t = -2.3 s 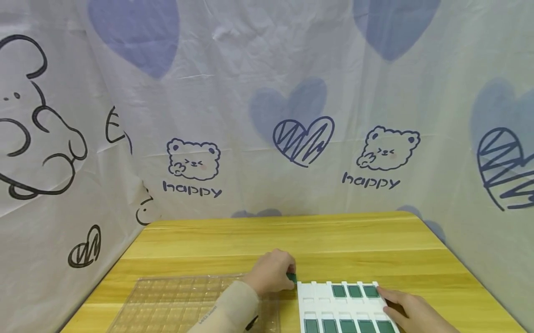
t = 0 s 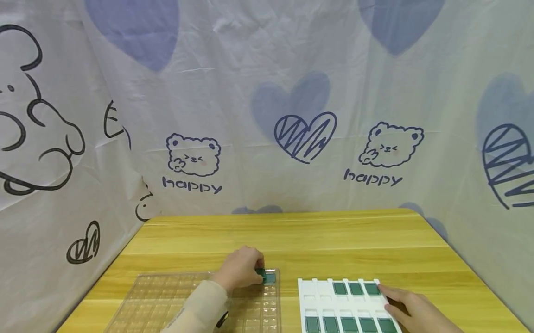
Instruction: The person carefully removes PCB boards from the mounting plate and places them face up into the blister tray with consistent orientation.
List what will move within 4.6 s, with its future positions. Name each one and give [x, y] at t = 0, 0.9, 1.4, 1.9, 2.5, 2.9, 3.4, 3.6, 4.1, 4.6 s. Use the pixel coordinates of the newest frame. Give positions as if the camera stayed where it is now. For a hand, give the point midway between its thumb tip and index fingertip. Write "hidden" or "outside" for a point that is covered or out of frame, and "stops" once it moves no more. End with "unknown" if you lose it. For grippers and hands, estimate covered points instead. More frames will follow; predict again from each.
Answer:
left hand: [260, 270] [255, 271] [256, 274] [256, 274] [256, 274] [256, 274] [257, 273] [259, 273] [267, 273] [288, 271]

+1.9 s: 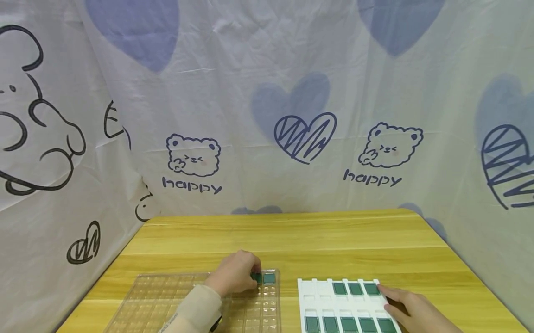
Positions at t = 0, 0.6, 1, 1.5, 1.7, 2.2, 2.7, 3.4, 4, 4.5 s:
left hand: [256, 274] [256, 274] [256, 274] [257, 273] [258, 273] [267, 273] [288, 271] [319, 274] [330, 278] [335, 279]

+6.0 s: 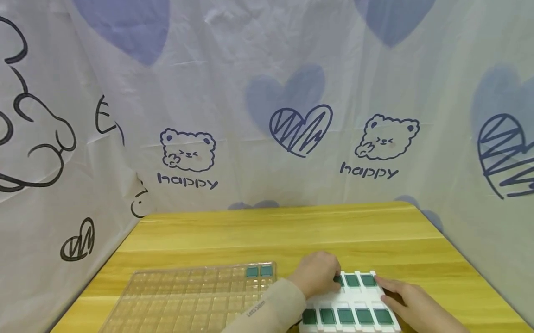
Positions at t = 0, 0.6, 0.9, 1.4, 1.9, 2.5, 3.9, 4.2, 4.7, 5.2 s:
small green PCB board: [338, 279] [338, 279] [338, 279] [338, 279] [338, 279] [337, 279] [331, 275] [326, 274] [316, 270] [306, 266]
left hand: [333, 278] [332, 278] [333, 278] [334, 279] [333, 279] [330, 280] [327, 275] [322, 274] [312, 270] [304, 266]

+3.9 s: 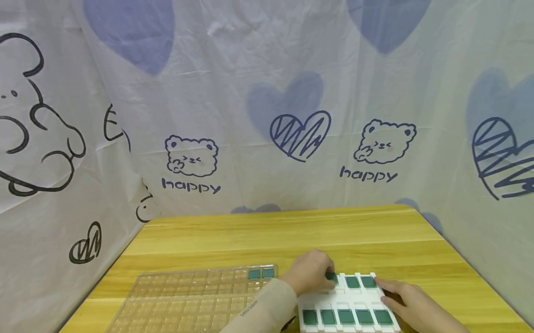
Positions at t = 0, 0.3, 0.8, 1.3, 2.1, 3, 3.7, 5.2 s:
small green PCB board: [331, 277] [327, 275] [317, 271] [306, 268] [291, 262] [280, 262] [267, 263] [248, 268]
left hand: [328, 276] [323, 275] [313, 271] [305, 268] [290, 262] [280, 260] [268, 260] [250, 265]

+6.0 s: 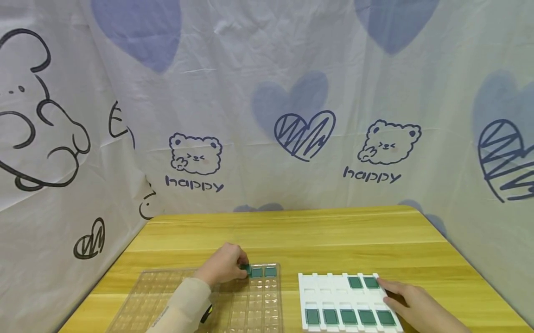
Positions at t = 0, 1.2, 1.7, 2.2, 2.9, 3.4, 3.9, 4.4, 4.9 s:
left hand: [247, 267] [245, 269] [246, 269] [246, 270] [250, 269] [257, 267] [266, 264] [278, 262] [294, 263]

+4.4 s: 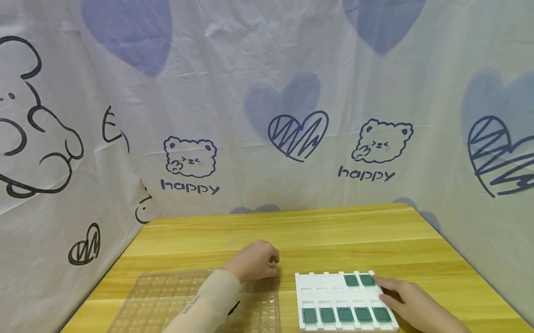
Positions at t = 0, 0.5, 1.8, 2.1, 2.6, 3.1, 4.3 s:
left hand: [274, 263] [291, 262] [329, 267] [337, 271] [345, 274] stops

